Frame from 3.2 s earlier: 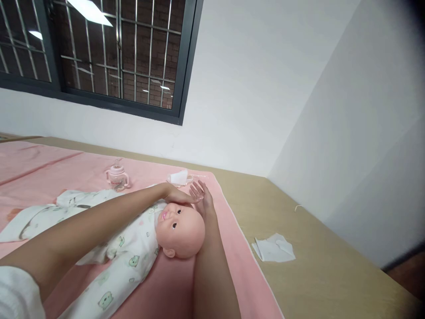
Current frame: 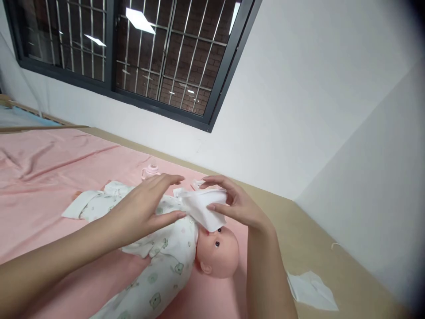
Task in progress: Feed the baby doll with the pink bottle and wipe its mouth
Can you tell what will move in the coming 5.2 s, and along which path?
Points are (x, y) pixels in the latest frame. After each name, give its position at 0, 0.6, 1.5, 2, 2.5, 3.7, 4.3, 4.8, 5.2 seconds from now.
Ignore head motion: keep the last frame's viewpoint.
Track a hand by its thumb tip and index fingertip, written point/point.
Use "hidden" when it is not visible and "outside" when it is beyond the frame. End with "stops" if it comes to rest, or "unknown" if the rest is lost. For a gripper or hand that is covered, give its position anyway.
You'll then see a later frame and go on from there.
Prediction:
white folded tissue: (205, 206) (210, 208) (200, 237) (199, 233) (202, 226) (207, 228) (204, 220) (205, 232) (202, 233)
left hand: (182, 210)/(183, 182) (212, 210)/(211, 209) (201, 230)/(191, 225) (196, 223)/(192, 226) (191, 218)/(191, 225) (191, 223)/(192, 228) (189, 215)/(192, 223) (192, 221)/(190, 223) (188, 222)/(188, 219)
right hand: (209, 205)/(204, 180) (211, 200)/(213, 169) (211, 205)/(212, 202) stops

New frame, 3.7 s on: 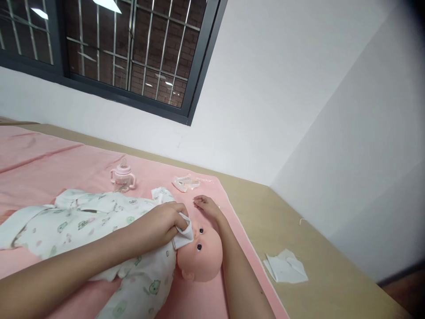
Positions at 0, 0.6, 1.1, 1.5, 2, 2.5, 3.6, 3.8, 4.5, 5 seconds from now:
white folded tissue: (184, 232) (181, 222) (181, 238) (178, 239) (177, 227) (181, 225) (183, 234) (184, 235) (181, 221) (174, 191)
left hand: (167, 228)/(168, 234) (166, 219)/(168, 227) (168, 226)/(164, 230) (164, 227)/(162, 225) (164, 219)/(163, 221) (168, 218)/(166, 225) (170, 224)/(167, 228) (171, 224)/(168, 227) (170, 211)/(167, 215) (173, 178)/(172, 195)
right hand: (195, 202)/(194, 200) (195, 202)/(194, 200) (195, 202)/(194, 200) (195, 202)/(194, 200) (195, 202)/(194, 200) (195, 202)/(193, 200) (195, 202)/(193, 200) (195, 202)/(193, 200) (195, 202)/(193, 200) (191, 186)/(188, 183)

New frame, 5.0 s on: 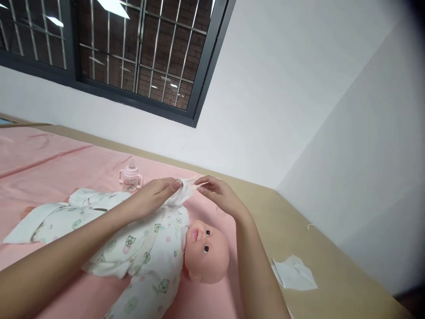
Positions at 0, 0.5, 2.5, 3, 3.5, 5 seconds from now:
white folded tissue: (181, 193) (180, 204) (196, 180) stops
pink baby bottle with handles: (131, 178) (131, 178) (131, 178) (131, 178) (131, 178) (161, 168)
clear bottle cap: hidden hidden (222, 210) (222, 210) (222, 210) (236, 198)
left hand: (182, 181)/(180, 197) (186, 232)/(184, 203) unknown
right hand: (198, 189)/(195, 185) (185, 196)/(191, 184) (201, 179)/(202, 172) (228, 194)/(227, 188) (219, 213)/(229, 203) (230, 195)/(241, 191)

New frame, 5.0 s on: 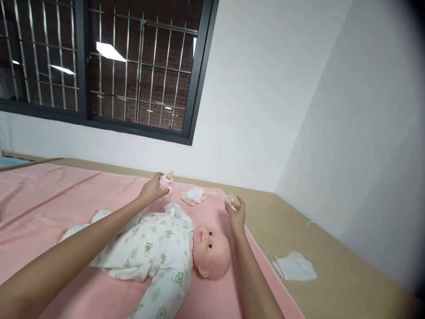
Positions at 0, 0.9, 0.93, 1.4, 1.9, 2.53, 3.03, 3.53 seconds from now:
pink baby bottle with handles: (165, 185) (187, 198) (188, 198) (227, 201) (226, 212) stops
clear bottle cap: (232, 203) (194, 184) (195, 185) (231, 190) (229, 201) stops
left hand: (166, 190)/(163, 177) (185, 207)/(180, 174) (185, 207)/(180, 174) (221, 305)/(229, 282) unknown
right hand: (226, 201)/(236, 197) (177, 201)/(194, 175) (177, 201)/(194, 175) (222, 197)/(232, 184) (224, 209)/(229, 196) stops

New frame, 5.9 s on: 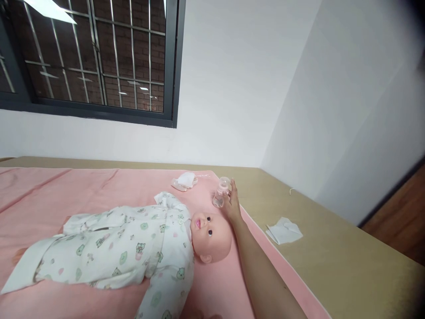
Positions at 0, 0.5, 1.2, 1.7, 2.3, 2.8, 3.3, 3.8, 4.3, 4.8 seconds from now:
pink baby bottle with handles: (221, 195) (221, 195) (222, 196) (221, 195) (221, 195) (221, 196) (221, 196) (205, 178) (167, 195) (164, 204)
clear bottle cap: (224, 183) (225, 183) (225, 183) (225, 183) (225, 183) (225, 183) (225, 183) (221, 169) (185, 185) (179, 193)
left hand: (225, 302)/(228, 284) (224, 247)/(225, 237) (223, 243)/(226, 238) (215, 236)/(226, 239) (218, 237)/(227, 241) (220, 239)/(228, 239) (233, 318)/(242, 296) (179, 215)/(191, 200) (167, 205)/(165, 170) (162, 211)/(170, 193)
right hand: (224, 192)/(232, 179) (232, 201)/(230, 194) (231, 202)/(225, 199) (231, 203)/(225, 199) (231, 203)/(226, 200) (234, 199)/(230, 195) (220, 187)/(227, 177) (213, 171)/(220, 159) (169, 199)/(178, 176) (163, 208)/(169, 185)

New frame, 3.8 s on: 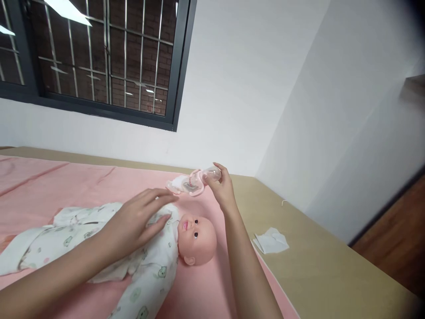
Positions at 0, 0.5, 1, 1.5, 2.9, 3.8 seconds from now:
pink baby bottle with handles: (197, 182) (156, 193) (153, 201) (154, 204) (119, 175) (115, 185)
clear bottle cap: (212, 174) (174, 185) (168, 192) (169, 195) (214, 189) hidden
left hand: (165, 213)/(179, 200) (156, 203)/(158, 170) (151, 209)/(161, 192) (149, 211)/(161, 197) (129, 184)/(123, 170) (119, 188)/(112, 175)
right hand: (204, 175)/(212, 164) (157, 196)/(168, 176) (151, 204)/(160, 184) (153, 209)/(160, 188) (210, 193)/(216, 179) (212, 199)/(219, 196)

